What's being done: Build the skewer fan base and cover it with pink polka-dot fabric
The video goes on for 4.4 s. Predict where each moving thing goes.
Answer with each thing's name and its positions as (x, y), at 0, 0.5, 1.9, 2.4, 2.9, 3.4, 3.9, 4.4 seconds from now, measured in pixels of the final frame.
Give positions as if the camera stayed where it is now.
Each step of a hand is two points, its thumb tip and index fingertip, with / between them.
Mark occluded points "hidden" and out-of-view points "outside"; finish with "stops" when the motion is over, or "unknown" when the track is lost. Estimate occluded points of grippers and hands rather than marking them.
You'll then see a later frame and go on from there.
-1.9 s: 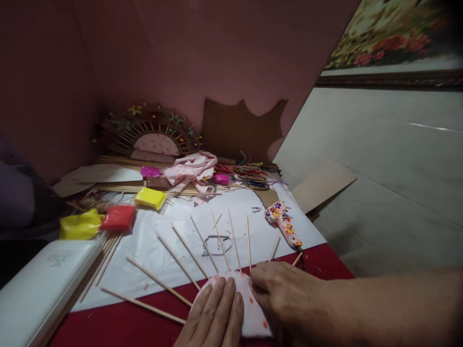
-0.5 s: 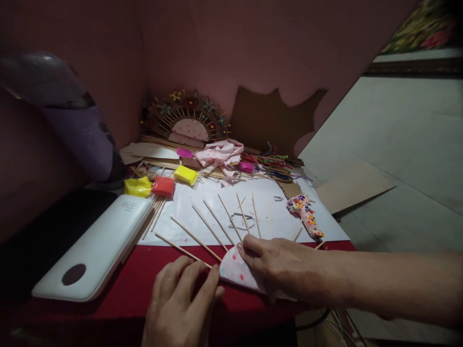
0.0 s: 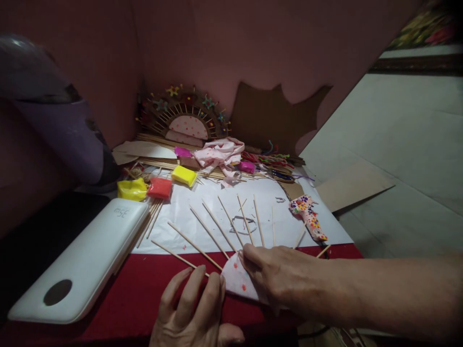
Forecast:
pink polka-dot fan base with skewers: (247, 275) (252, 274) (271, 277) (257, 269) (260, 268) stops
left hand: (238, 324)/(226, 285) (249, 320)/(244, 286) (252, 297)/(262, 272) unknown
right hand: (262, 301)/(259, 285) (261, 301)/(255, 283) (286, 291)/(270, 273) (264, 278)/(255, 267) (277, 284)/(263, 278) (278, 286)/(264, 277) unknown

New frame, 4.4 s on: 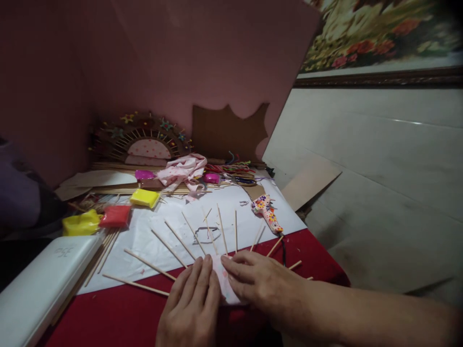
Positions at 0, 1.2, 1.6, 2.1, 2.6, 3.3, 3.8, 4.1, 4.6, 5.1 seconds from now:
pink polka-dot fan base with skewers: (220, 278) (250, 286) (266, 215) (252, 206) (226, 187) (197, 183) (206, 187) (207, 187) (204, 190) (209, 193)
left hand: (208, 299)/(219, 273) (218, 310)/(219, 284) (247, 286)/(240, 263) (264, 232)/(252, 240) (202, 198)/(212, 223) (173, 194)/(184, 209) (181, 199)/(186, 209) (183, 197)/(192, 212) (185, 204)/(197, 225) (193, 210)/(201, 237)
right hand: (243, 301)/(225, 287) (282, 305)/(271, 293) (302, 248)/(297, 235) (273, 230)/(268, 216) (263, 195)/(244, 199) (217, 201)/(210, 206) (227, 201)/(218, 205) (232, 197)/(222, 209) (235, 193)/(223, 212) (230, 195)/(225, 206)

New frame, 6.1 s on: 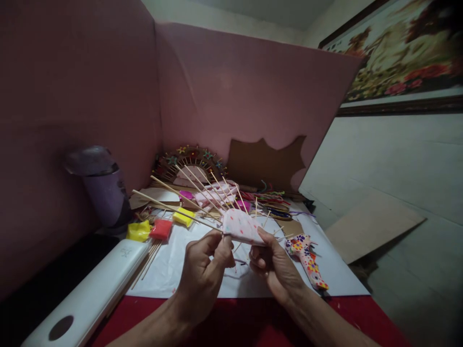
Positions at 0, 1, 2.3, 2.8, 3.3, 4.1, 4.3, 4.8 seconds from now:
pink polka-dot fan base with skewers: (242, 226) (247, 226) (236, 239) (239, 245) (243, 240) (238, 243) stops
left hand: (229, 238)/(233, 258) (219, 226)/(229, 248) (230, 247)/(231, 235) unknown
right hand: (260, 228)/(256, 239) (266, 228)/(263, 252) (264, 245)/(251, 239) (264, 246)/(257, 248) (266, 244)/(259, 242) (249, 251)/(244, 238) (248, 252)/(243, 242) (246, 254)/(244, 240)

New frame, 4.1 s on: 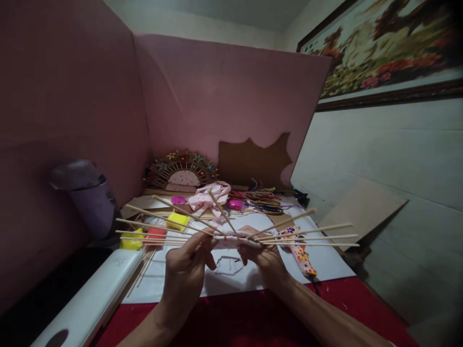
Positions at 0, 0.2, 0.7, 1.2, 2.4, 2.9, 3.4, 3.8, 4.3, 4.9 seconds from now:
pink polka-dot fan base with skewers: (227, 241) (227, 243) (227, 242) (238, 223) (227, 222) (230, 221) (231, 217) (221, 207) (219, 207) (216, 207)
left hand: (213, 244)/(216, 234) (212, 243)/(217, 245) (211, 240)/(211, 240) (223, 248)/(218, 235) (224, 226)/(226, 231) (223, 226)/(228, 225) (223, 226)/(224, 223) (211, 217)/(213, 218) stops
right hand: (238, 247)/(233, 236) (237, 248)/(232, 239) (235, 250)/(233, 238) (251, 225)/(245, 221) (253, 223)/(246, 240) (258, 221)/(252, 237) (246, 228)/(243, 242) (237, 249)/(235, 253) (254, 231)/(246, 226) (236, 259)/(233, 260)

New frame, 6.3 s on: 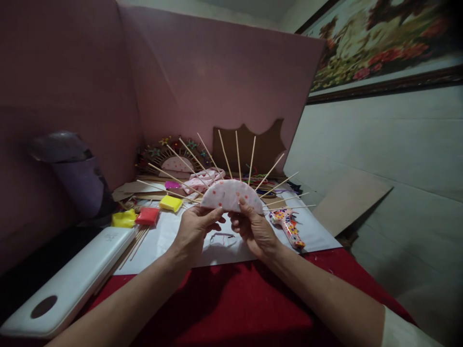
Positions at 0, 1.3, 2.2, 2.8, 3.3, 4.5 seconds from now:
pink polka-dot fan base with skewers: (231, 196) (235, 198) (220, 207) stops
left hand: (224, 208)/(224, 208) (222, 203)/(225, 229) (240, 224)/(235, 245) (225, 218)/(226, 219) (217, 208)/(218, 219) (240, 228)/(249, 226)
right hand: (241, 199)/(236, 204) (239, 201)/(238, 209) (227, 210)/(227, 212) (224, 214)/(222, 225) (228, 212)/(218, 229) (241, 221)/(229, 243)

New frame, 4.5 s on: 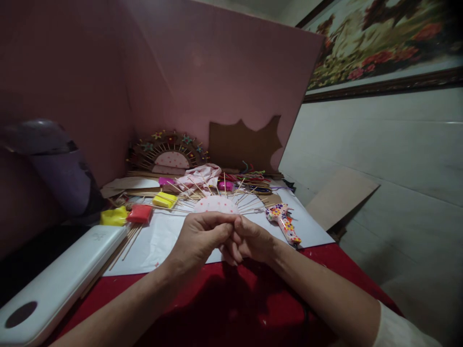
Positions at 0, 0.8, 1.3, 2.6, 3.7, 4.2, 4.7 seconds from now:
left hand: (238, 226)/(248, 223) (237, 220)/(237, 224) (232, 219)/(234, 223) (230, 215)/(232, 222) (219, 216)/(220, 225) (226, 211)/(225, 222) (224, 219)/(224, 224)
right hand: (239, 218)/(227, 241) (235, 213)/(222, 243) (231, 210)/(228, 246) (229, 207)/(229, 243) (228, 206)/(215, 231) (231, 203)/(213, 231) (227, 207)/(215, 233)

